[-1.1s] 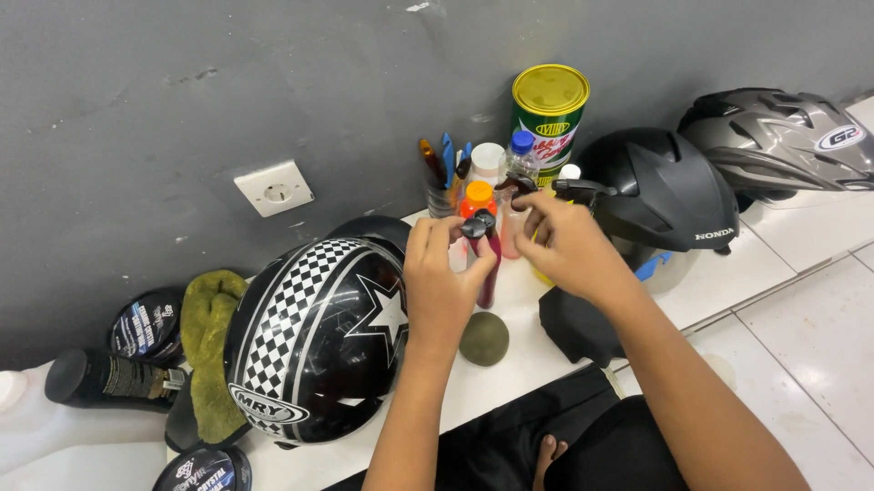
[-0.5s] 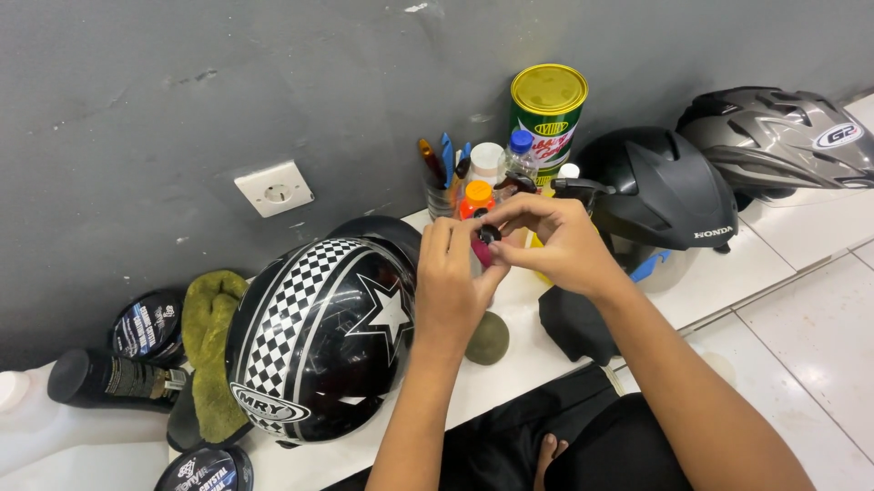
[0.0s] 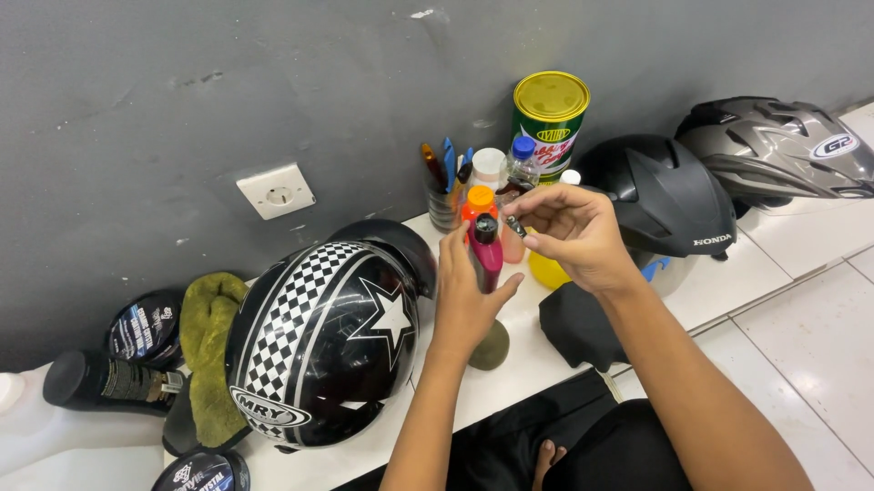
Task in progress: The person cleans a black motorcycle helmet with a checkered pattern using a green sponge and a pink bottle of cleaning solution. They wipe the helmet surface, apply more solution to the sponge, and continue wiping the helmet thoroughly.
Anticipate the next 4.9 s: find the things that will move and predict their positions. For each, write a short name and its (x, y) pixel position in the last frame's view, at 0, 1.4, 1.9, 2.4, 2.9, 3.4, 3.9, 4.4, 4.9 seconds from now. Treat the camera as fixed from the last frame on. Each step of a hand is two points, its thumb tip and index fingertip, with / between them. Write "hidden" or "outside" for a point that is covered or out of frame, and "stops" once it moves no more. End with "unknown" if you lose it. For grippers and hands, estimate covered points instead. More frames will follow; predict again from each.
small black bottle cap: (515, 226) (486, 232) (487, 233) (485, 233) (487, 235) (515, 209) (545, 214) (516, 206) (508, 208)
left hand: (521, 281)/(467, 222) (484, 272)/(493, 232) (481, 273)/(493, 233) (482, 273)/(493, 235) (482, 273)/(495, 241) (479, 277)/(493, 241) (479, 279)/(493, 240) (488, 276)/(493, 240) (490, 272)/(494, 238)
right hand: (518, 241)/(520, 208) (493, 246)/(472, 214) (498, 242)/(479, 210) (497, 247)/(473, 217) (491, 245)/(467, 217) (529, 212)/(513, 170) (566, 210)/(529, 173) (518, 190)/(506, 186) (520, 202)/(506, 179)

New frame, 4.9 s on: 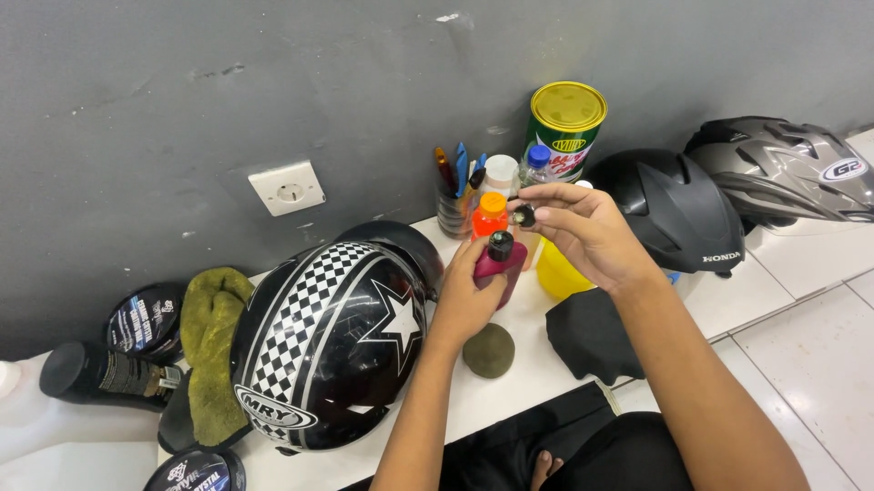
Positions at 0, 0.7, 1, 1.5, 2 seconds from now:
small black bottle cap: (523, 215) (501, 240) (501, 242) stops
right hand: (537, 210)/(521, 187) (509, 253)/(486, 229) (511, 253)/(484, 232) (505, 259)/(487, 236) (498, 259)/(493, 244)

